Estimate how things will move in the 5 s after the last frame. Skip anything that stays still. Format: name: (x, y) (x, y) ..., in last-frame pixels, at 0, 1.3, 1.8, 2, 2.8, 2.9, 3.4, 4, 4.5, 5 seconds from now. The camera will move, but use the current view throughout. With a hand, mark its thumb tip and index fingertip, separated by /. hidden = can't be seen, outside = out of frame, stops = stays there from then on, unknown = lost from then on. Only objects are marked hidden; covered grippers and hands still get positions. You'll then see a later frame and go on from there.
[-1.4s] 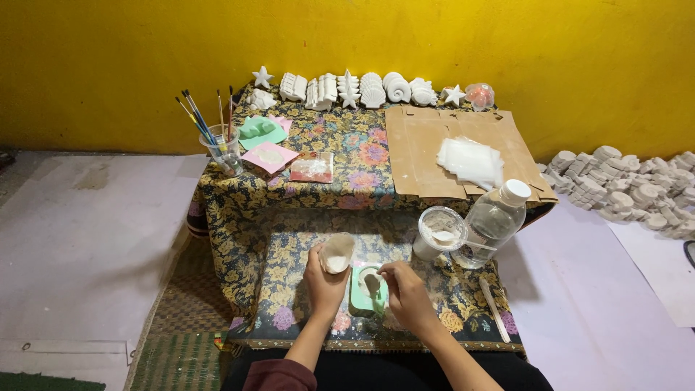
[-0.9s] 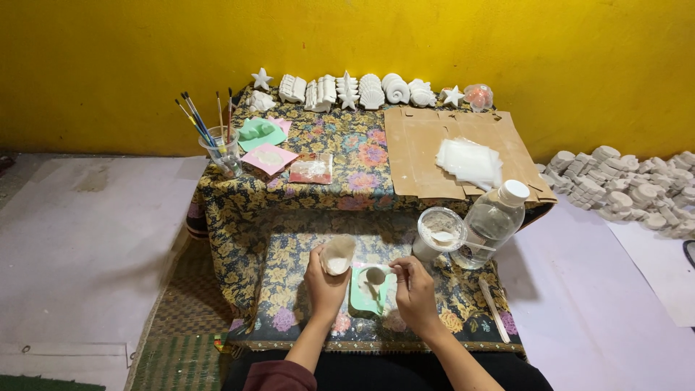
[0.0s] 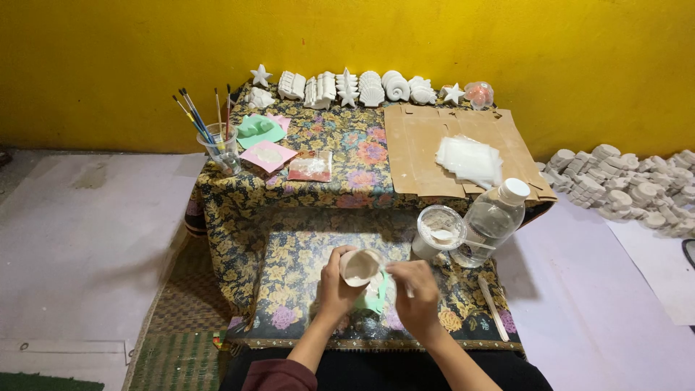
small plastic mixing cup: (357, 267) (349, 262) (353, 262) (355, 261) (335, 252) (335, 252) (337, 252) (339, 252) (341, 254) (355, 264)
left hand: (377, 279)/(357, 249) (348, 274)/(336, 243) (357, 278)/(343, 247) (360, 279)/(340, 247) (349, 267)/(324, 246) (349, 267)/(324, 246) (351, 268)/(326, 247) (352, 267)/(325, 245) (353, 267)/(328, 246) (370, 276)/(350, 246)
right hand: (393, 276)/(387, 270) (385, 273)/(376, 273) (400, 264)/(391, 263) (410, 259)/(400, 257) (398, 265)/(393, 262) (395, 269)/(390, 266) (391, 272)/(386, 268) (395, 268)/(390, 264) (398, 265)/(394, 261) (390, 279)/(386, 274)

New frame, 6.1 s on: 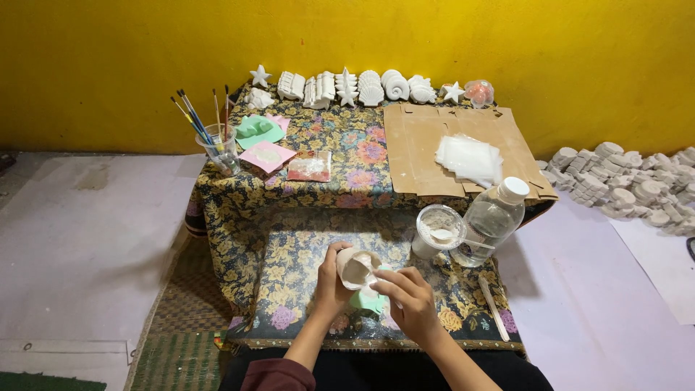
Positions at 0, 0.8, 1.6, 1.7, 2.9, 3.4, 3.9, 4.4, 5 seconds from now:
small plastic mixing cup: (356, 267) (359, 268) (356, 264) (356, 264) (337, 250) stops
plastic spoon: (369, 274) (372, 275) (383, 270) (388, 271) (384, 281) (382, 279) (377, 271) (382, 266) (380, 265)
left hand: (370, 278)/(353, 245) (354, 272)/(344, 245) (349, 275)/(341, 246) (349, 276)/(340, 245) (351, 265)/(323, 245) stops
right hand: (382, 288)/(373, 286) (387, 284)/(375, 277) (400, 266)/(391, 263) (403, 267)/(395, 262) (393, 275)/(385, 272) (391, 275)/(385, 272) (388, 272)/(381, 267) (395, 267)/(387, 261) (392, 268)/(385, 263)

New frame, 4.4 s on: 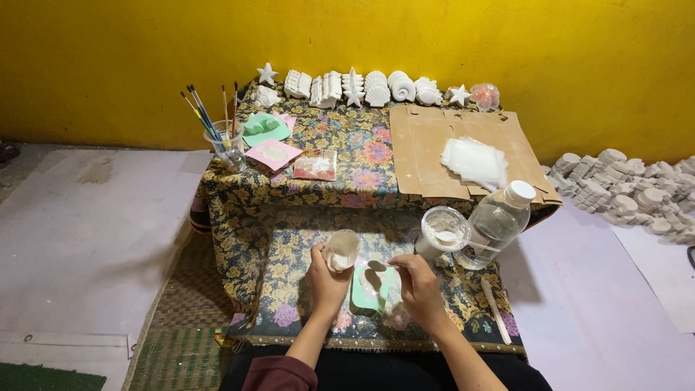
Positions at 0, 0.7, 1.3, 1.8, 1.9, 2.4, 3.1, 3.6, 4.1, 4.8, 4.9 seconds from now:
small plastic mixing cup: (342, 251) (342, 251) (343, 252) (349, 257) (354, 261) (358, 266) (363, 269) (340, 249) stops
plastic spoon: (386, 266) (384, 265) (393, 263) (414, 257) (408, 264) (369, 280) (384, 271) (402, 260) (377, 277) stops
left hand: (355, 267)/(329, 245) (355, 267)/(330, 245) (355, 267)/(329, 245) (365, 265)/(342, 243) (370, 268)/(346, 244) (369, 269)/(350, 247) (350, 271)/(348, 247) (349, 268)/(328, 244) stops
right hand: (398, 268)/(391, 261) (395, 268)/(389, 263) (404, 263)/(399, 259) (438, 275)/(434, 269) (433, 285)/(428, 280) (381, 295)/(370, 293) (405, 269)/(395, 269) (430, 258)/(421, 255) (388, 279)/(382, 275) stops

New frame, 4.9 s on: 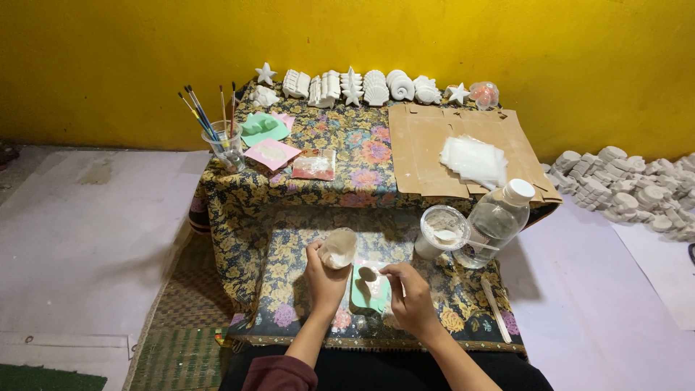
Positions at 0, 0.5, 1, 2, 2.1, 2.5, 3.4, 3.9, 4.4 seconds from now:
small plastic mixing cup: (338, 249) (339, 249) (339, 249) (361, 262) (363, 264) (370, 271) (438, 282) stops
plastic spoon: (376, 274) (376, 275) (384, 276) (386, 266) (384, 270) (384, 274) (460, 286) stops
left hand: (352, 263)/(325, 244) (353, 263)/(325, 243) (352, 265)/(326, 244) (376, 275)/(353, 245) (381, 274)/(357, 248) (390, 280)/(364, 251) (344, 266)/(343, 261) (358, 266)/(356, 268) (355, 266)/(354, 270)
right hand: (388, 277)/(382, 272) (386, 275)/(381, 272) (394, 267)/(390, 266) (402, 277)/(401, 266) (392, 275)/(394, 259) (357, 303)/(383, 243) (437, 307)/(468, 266) (392, 302)/(393, 296) (389, 292)/(388, 278)

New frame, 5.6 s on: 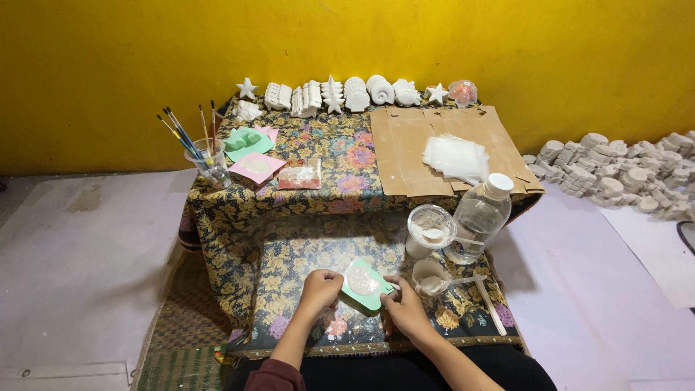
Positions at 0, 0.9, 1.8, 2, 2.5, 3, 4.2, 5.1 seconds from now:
left hand: (341, 280)/(342, 283) (342, 284)/(344, 293) (339, 278)/(342, 287) (339, 273)/(339, 279) (336, 274)/(336, 279) (333, 275)/(333, 279) (328, 259)/(339, 283) (333, 294)/(333, 289)
right hand: (382, 296)/(384, 278) (387, 295)/(391, 269) (388, 292)/(393, 268) (385, 296)/(391, 270) (384, 294)/(390, 269) (381, 293)/(390, 267) (366, 310)/(382, 267) (305, 180)/(321, 135)

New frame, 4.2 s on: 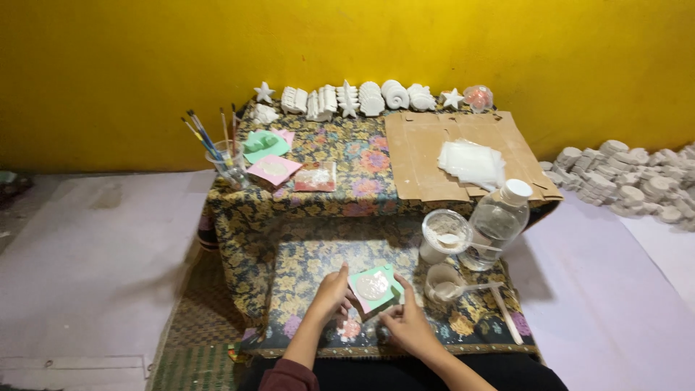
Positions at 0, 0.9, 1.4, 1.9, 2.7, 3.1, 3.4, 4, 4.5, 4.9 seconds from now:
plaster-stained red card: (315, 177) (312, 175) (357, 236) (394, 280) (395, 272) (396, 272) (399, 270) (409, 262) (398, 274) (397, 273)
left hand: (342, 262)/(352, 286) (346, 298)/(346, 292) (345, 290)/(347, 291) (347, 292)/(350, 296) (347, 281)/(346, 278) (341, 281)/(345, 284) (343, 284)/(346, 285) (347, 290)/(345, 286) stops
right hand: (380, 315)/(396, 272) (320, 183)/(336, 138) (384, 229)/(391, 234) (420, 272)/(417, 266) (434, 268)/(450, 275) (432, 268)/(452, 280) (437, 269)/(460, 282) (435, 272)/(453, 281) stops

